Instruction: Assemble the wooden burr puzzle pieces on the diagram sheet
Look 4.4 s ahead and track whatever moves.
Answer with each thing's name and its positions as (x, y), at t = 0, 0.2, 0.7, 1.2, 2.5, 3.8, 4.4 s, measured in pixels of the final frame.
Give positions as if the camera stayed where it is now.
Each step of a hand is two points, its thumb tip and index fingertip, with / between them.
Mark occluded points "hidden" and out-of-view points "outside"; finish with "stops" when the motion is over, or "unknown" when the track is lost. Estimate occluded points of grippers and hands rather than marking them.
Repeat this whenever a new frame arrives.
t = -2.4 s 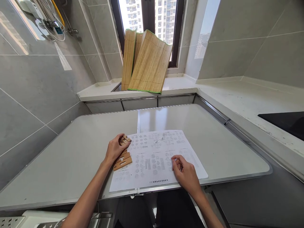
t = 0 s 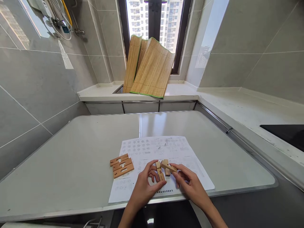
light wooden notched puzzle piece: (160, 172) (161, 175) (164, 177) (164, 178) (164, 178) (164, 179) (161, 175)
light wooden notched puzzle piece: (169, 167) (166, 171) (164, 175) (164, 174) (163, 173) (163, 175) (160, 171)
left hand: (166, 182)/(159, 161) (166, 183)/(160, 162) (169, 187)/(164, 165) (169, 190)/(165, 167) (170, 189)/(164, 168) (170, 188)/(164, 173) (167, 180)/(160, 168)
right hand: (174, 172)/(169, 166) (171, 174)/(167, 169) (171, 176)/(167, 171) (171, 176)/(167, 171) (170, 175)/(168, 169) (169, 176)/(168, 172) (169, 176)/(168, 172)

